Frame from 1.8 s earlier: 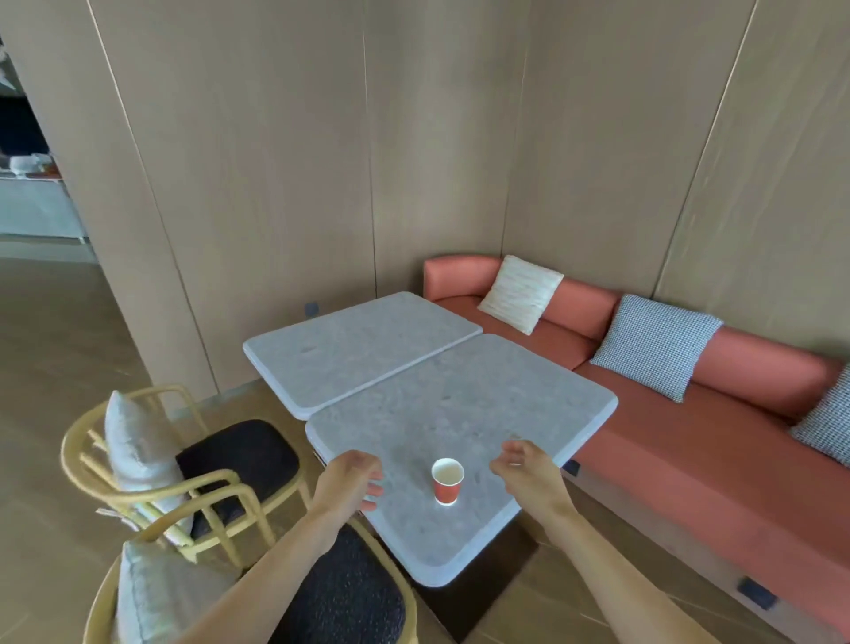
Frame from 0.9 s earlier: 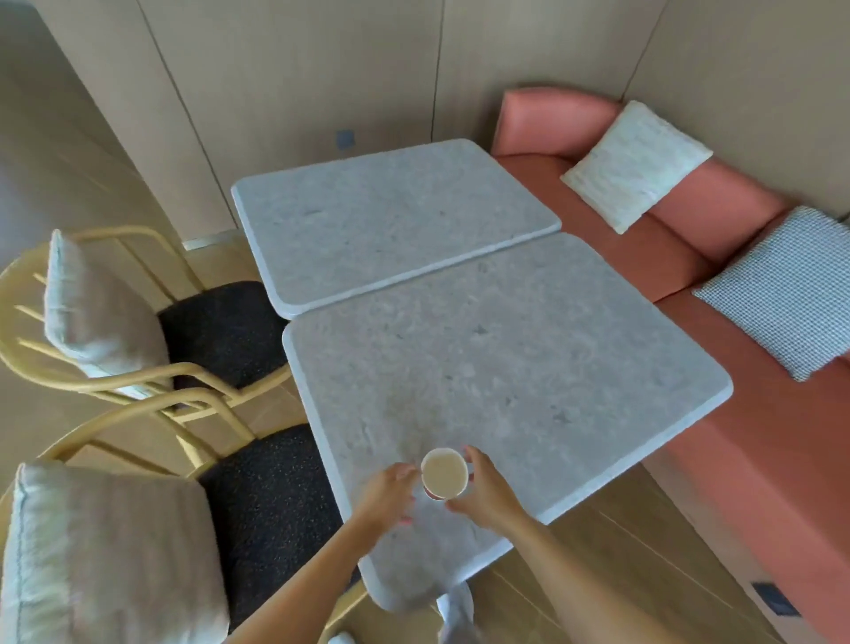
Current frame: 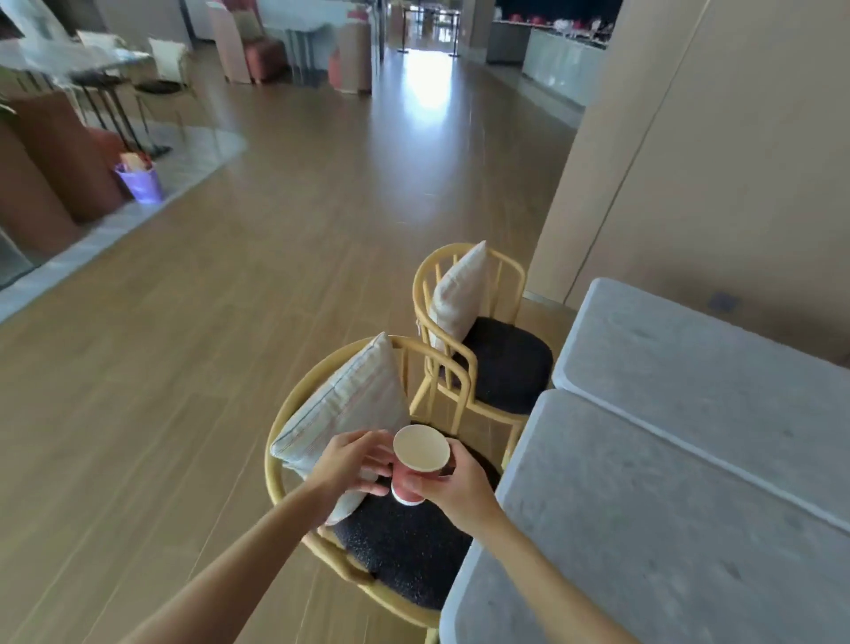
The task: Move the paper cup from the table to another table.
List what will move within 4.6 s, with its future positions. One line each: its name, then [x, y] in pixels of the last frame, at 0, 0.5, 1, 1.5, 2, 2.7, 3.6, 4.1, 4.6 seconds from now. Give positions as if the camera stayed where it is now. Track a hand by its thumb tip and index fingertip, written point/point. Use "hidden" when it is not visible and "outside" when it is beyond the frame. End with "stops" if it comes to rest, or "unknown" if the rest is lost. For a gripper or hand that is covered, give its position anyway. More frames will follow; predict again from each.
red paper cup: [418, 462] [45, 481] outside outside hidden hidden hidden hidden hidden
left hand: [381, 437]/[396, 448] outside outside unknown
right hand: [399, 485]/[426, 445] outside outside unknown

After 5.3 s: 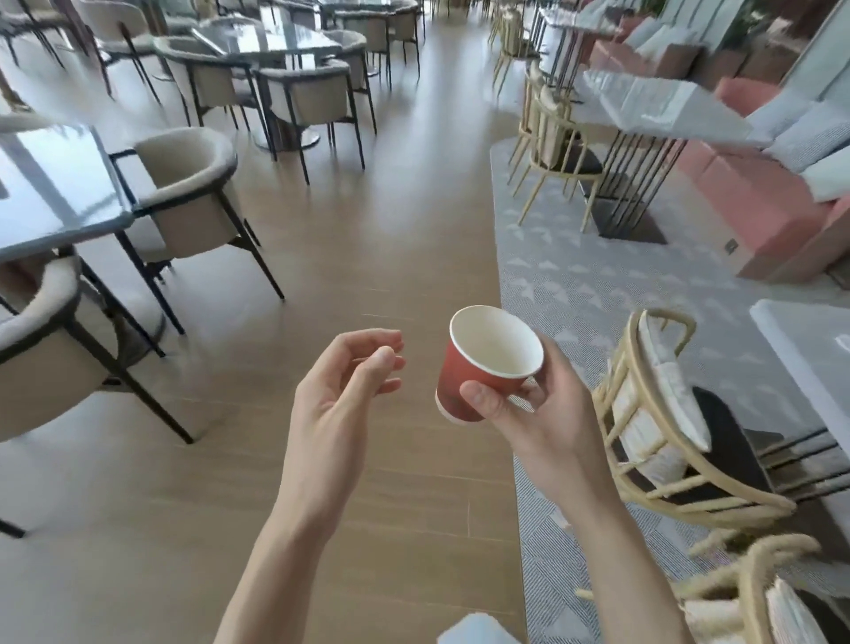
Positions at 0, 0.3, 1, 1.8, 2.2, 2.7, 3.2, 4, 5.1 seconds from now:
red paper cup: [487, 363] [472, 237] [473, 92] [458, 28] outside outside outside outside outside
left hand: [383, 354]/[405, 344] [408, 227]/[422, 229] [428, 85]/[436, 90] [428, 29]/[432, 33] [440, 3]/[444, 8] outside outside outside outside
right hand: [467, 388]/[493, 330] [455, 246]/[479, 223] [463, 95]/[477, 90] [451, 30]/[462, 25] [463, 0]/outside outside outside outside outside

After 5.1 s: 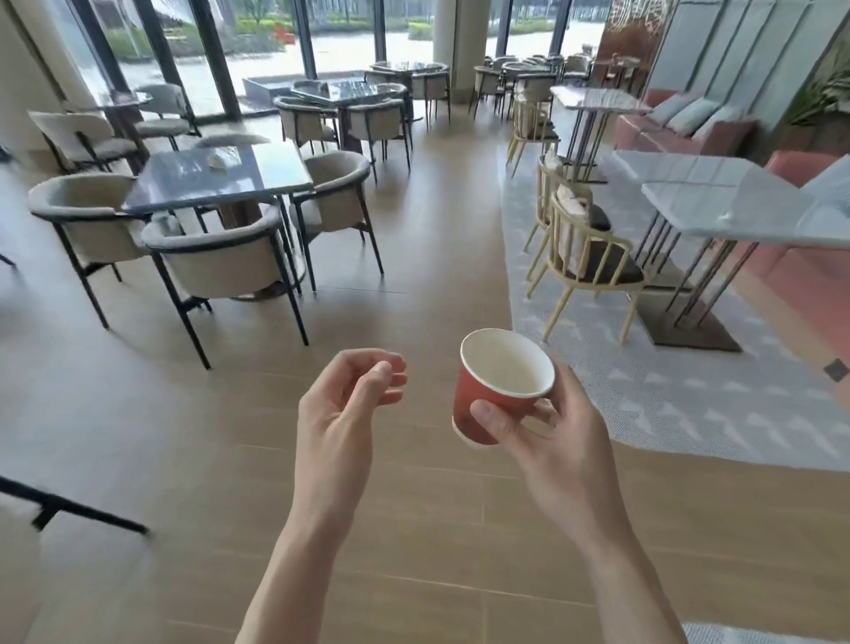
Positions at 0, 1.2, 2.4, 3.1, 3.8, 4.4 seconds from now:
red paper cup: [499, 385] [453, 130] [450, 80] [462, 68] [461, 58] [470, 48]
left hand: [379, 371]/[401, 371] [424, 124]/[429, 128] [435, 77]/[439, 81] [447, 62]/[450, 67] [449, 57]/[452, 59] [462, 47]/[464, 49]
right hand: [475, 412]/[506, 360] [445, 131]/[455, 127] [445, 82]/[452, 79] [458, 69]/[464, 68] [457, 58]/[463, 58] [467, 50]/[471, 48]

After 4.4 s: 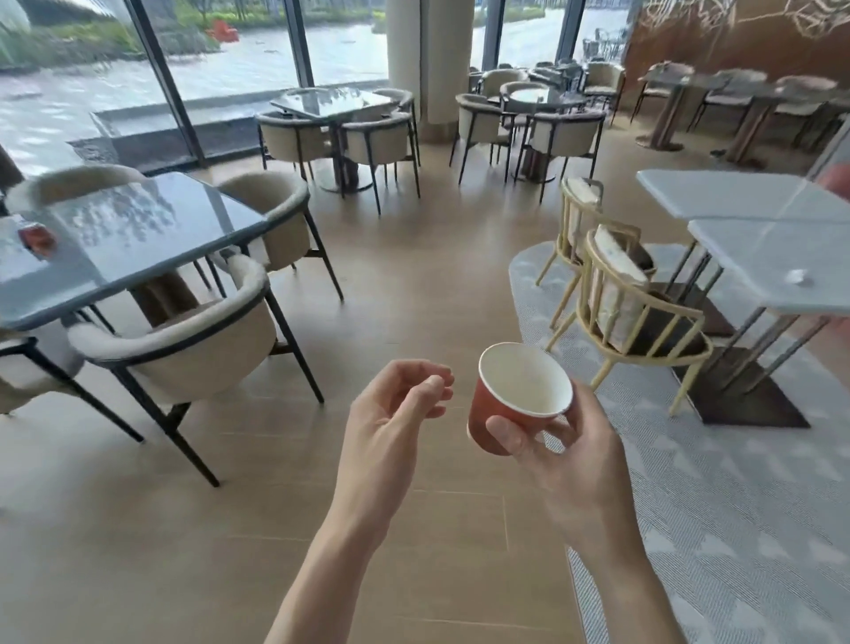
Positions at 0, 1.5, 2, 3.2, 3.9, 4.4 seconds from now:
red paper cup: [517, 397] [513, 98] [516, 82] [563, 65] [615, 61] [649, 53]
left hand: [433, 382]/[453, 382] [493, 95]/[496, 97] [496, 75]/[499, 78] [552, 60]/[554, 62] [608, 57]/[610, 60] [641, 48]/[643, 50]
right hand: [490, 432]/[525, 375] [507, 96]/[518, 99] [509, 85]/[521, 82] [557, 65]/[566, 65] [609, 61]/[620, 59] [643, 54]/[652, 52]

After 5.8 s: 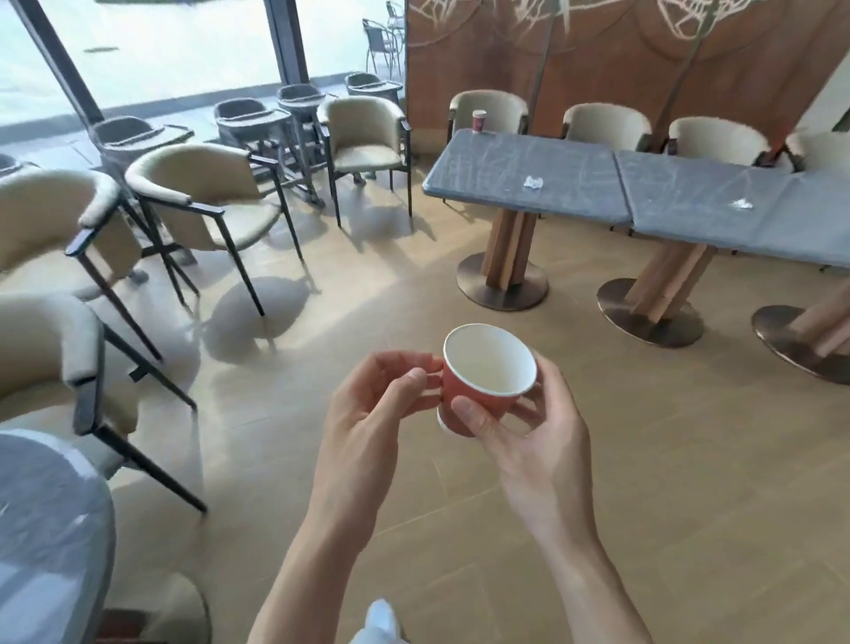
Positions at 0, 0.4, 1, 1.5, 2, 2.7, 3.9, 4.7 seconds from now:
red paper cup: [483, 377] [439, 201] [407, 105] [379, 85] [386, 65] [435, 50] [481, 100] [479, 108]
left hand: [416, 376]/[434, 371] [402, 187]/[415, 189] [387, 104]/[392, 101] [361, 76]/[365, 78] [367, 52]/[372, 54] [413, 45]/[417, 44] [477, 83]/[478, 84] [476, 100]/[482, 106]
right hand: [454, 409]/[500, 353] [420, 207]/[451, 190] [399, 106]/[414, 99] [374, 86]/[384, 80] [380, 69]/[393, 57] [429, 53]/[443, 45] [475, 99]/[488, 100] [475, 107]/[486, 109]

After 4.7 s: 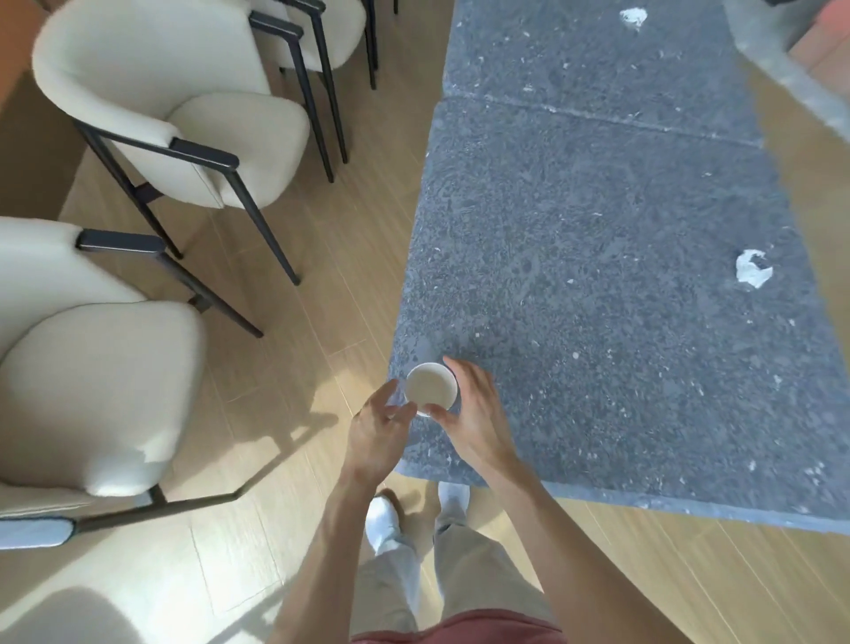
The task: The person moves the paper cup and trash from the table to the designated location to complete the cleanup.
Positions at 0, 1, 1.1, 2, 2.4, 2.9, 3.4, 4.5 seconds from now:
left hand: [410, 403]/[397, 376] outside outside outside outside outside outside outside
right hand: [423, 406]/[444, 361] outside outside outside outside outside outside outside

